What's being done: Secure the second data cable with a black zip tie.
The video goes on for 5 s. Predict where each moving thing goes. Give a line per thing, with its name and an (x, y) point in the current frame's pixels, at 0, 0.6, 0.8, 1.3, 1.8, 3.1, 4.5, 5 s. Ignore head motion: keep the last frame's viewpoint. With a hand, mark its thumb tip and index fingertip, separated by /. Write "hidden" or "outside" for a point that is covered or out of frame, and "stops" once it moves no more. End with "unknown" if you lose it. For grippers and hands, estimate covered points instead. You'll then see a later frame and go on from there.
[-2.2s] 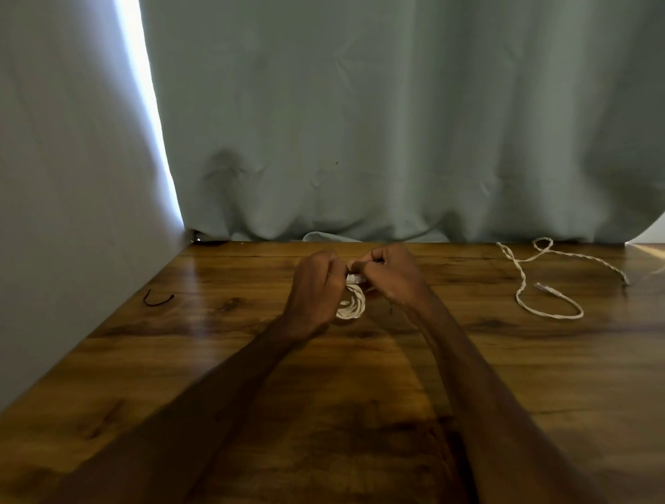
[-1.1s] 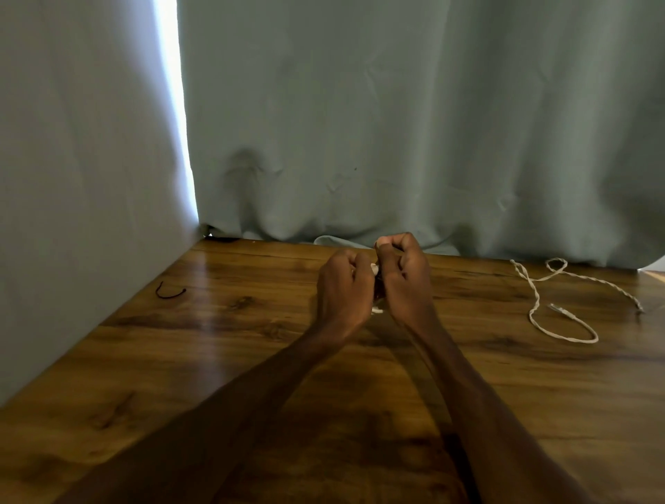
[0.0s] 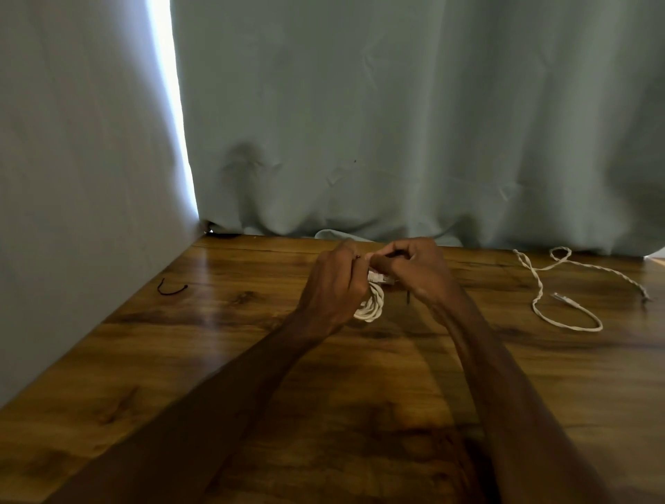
coiled white data cable: (369, 297) (372, 304) (370, 306) (368, 296) (334, 272) (339, 268) (360, 295) (362, 296)
black zip tie: (405, 285) (411, 295) (414, 294) hidden hidden (345, 279) (356, 260) (366, 250)
left hand: (363, 249)/(359, 268) (375, 264)/(375, 272) (372, 262)/(376, 275) (363, 254)/(364, 276) (319, 242)/(321, 269) (321, 234)/(322, 257) (347, 253)/(351, 271) (348, 255)/(351, 272)
right hand: (369, 257)/(370, 260) (381, 287)/(371, 289) (379, 292)/(368, 291) (373, 273)/(368, 280) (341, 280)/(326, 286) (351, 258)/(338, 280) (368, 232)/(353, 245) (371, 258)/(360, 243)

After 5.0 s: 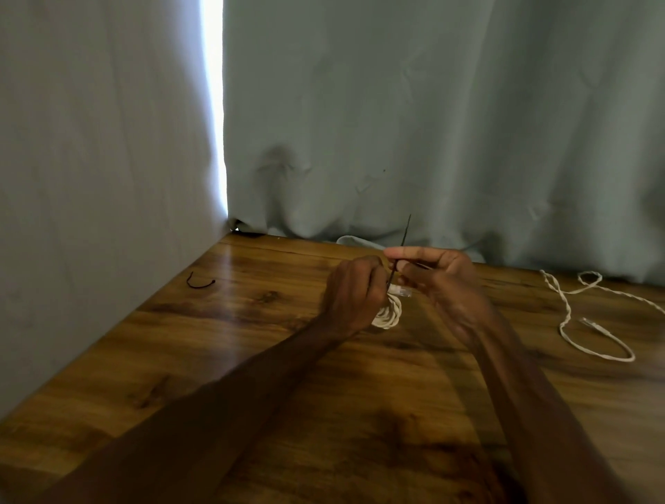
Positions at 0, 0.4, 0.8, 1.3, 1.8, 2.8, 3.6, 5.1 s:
coiled white data cable: (388, 306) (390, 297) (382, 292) (388, 294) (389, 294) (362, 270) (371, 265) (383, 297)
black zip tie: (397, 260) (387, 274) (386, 274) (394, 276) (395, 262) hidden hidden (389, 262)
left hand: (377, 263)/(378, 280) (373, 255)/(375, 275) (372, 248)/(373, 264) (384, 251)/(386, 267) (390, 255)/(391, 266) (353, 236)/(352, 258) (356, 238)/(354, 262) (373, 258)/(377, 282)
right hand: (401, 268)/(391, 253) (389, 280)/(382, 263) (382, 286)/(378, 296) (386, 288)/(385, 294) (383, 283)/(379, 286) (357, 291)/(341, 296) (368, 278)/(356, 290) (388, 265)/(395, 245)

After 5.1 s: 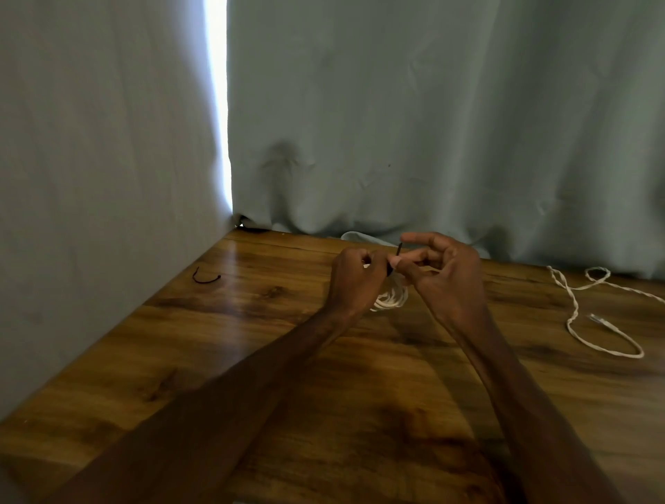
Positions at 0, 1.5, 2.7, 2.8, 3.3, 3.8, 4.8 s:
coiled white data cable: (390, 292) (408, 284) (396, 271) (390, 269) (390, 257) (383, 253) (396, 274)
black zip tie: (396, 257) (418, 266) (408, 258) (403, 257) (403, 252) (396, 244) (414, 260)
left hand: (379, 253)/(383, 276) (415, 275)/(415, 269) (401, 263)/(407, 248) (397, 261)/(401, 246) (396, 257)/(399, 241) (391, 251)/(396, 238) (398, 278)/(414, 272)
right hand: (395, 259)/(402, 240) (423, 259)/(427, 256) (419, 265)/(422, 258) (422, 259)/(426, 253) (409, 258)/(412, 256) (394, 266)/(395, 259) (411, 261)/(410, 250)

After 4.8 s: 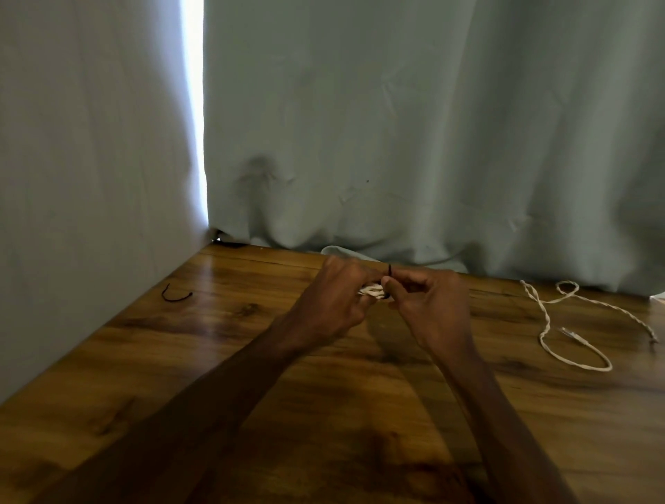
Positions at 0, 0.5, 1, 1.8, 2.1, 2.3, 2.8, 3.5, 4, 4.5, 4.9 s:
coiled white data cable: (372, 291) (383, 295) (383, 288) (389, 294) (387, 291) (382, 288) (381, 297) (379, 310) (376, 324) stops
black zip tie: (389, 277) (395, 287) (399, 283) (400, 294) (405, 288) (401, 283) (394, 285) (389, 296) (388, 309) stops
left hand: (374, 295)/(389, 289) (362, 307)/(385, 269) (375, 296)/(390, 287) (369, 303)/(394, 278) (396, 290)/(402, 293) (395, 291)/(405, 281) (387, 292)/(387, 278) (380, 301)/(385, 297) (377, 316)/(383, 313) stops
right hand: (386, 278)/(385, 267) (391, 287)/(393, 286) (392, 279)/(391, 274) (402, 287)/(397, 291) (408, 275)/(401, 277) (405, 273)/(399, 268) (410, 269)/(412, 264) (401, 276)/(398, 272) (400, 294)/(399, 296) stops

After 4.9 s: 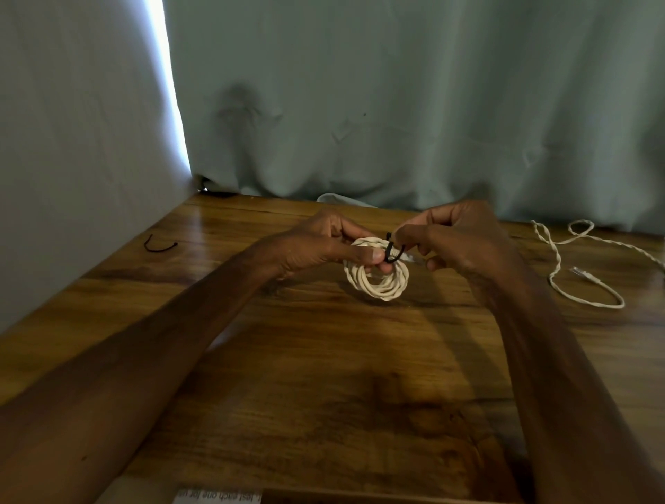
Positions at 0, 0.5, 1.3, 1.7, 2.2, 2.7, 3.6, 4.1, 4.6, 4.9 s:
coiled white data cable: (377, 268) (377, 275) (380, 275) (379, 267) (342, 251) (382, 266) (385, 271) (375, 247) (397, 259) (551, 288)
black zip tie: (391, 251) (394, 265) (401, 251) (389, 241) (354, 227) (396, 243) (399, 248) (383, 224) (396, 236) (531, 252)
left hand: (380, 256)/(385, 256) (380, 273)/(389, 256) (394, 266)/(396, 262) (389, 248)/(385, 267) (357, 235)/(354, 251) (388, 251)/(394, 258) (386, 271)/(392, 253) (378, 246)/(384, 220) (376, 230)/(381, 228) (435, 238)/(445, 244)
right hand: (398, 234)/(399, 234) (392, 253)/(387, 244) (412, 223)/(410, 226) (400, 215)/(401, 213) (394, 218)/(389, 217) (395, 225)/(392, 226) (405, 221)/(394, 235) (388, 253)/(389, 225) (400, 260)/(403, 244) (514, 280)/(517, 262)

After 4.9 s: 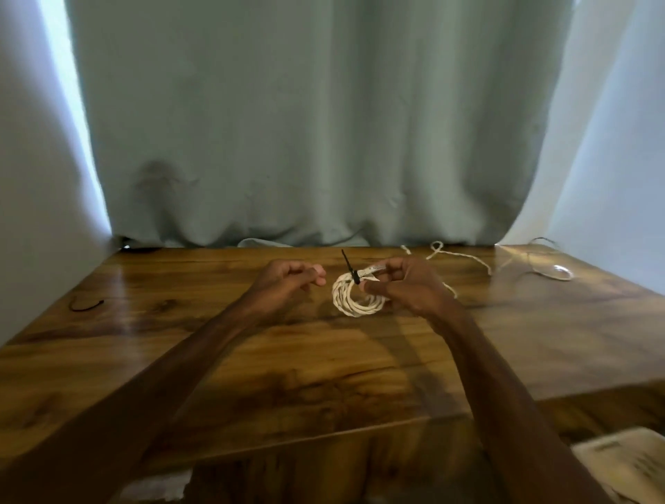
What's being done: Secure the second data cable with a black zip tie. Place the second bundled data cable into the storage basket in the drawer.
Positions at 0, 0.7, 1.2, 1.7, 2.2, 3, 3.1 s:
coiled white data cable: (359, 293) outside outside outside outside outside outside
black zip tie: (354, 273) outside outside outside outside outside outside
left hand: (315, 270)/(324, 273) (653, 432)/outside outside outside outside (595, 353)/(600, 332) (528, 328)/(532, 318)
right hand: (363, 291)/(367, 279) outside outside outside outside (628, 366)/(612, 351) (558, 345)/(544, 332)

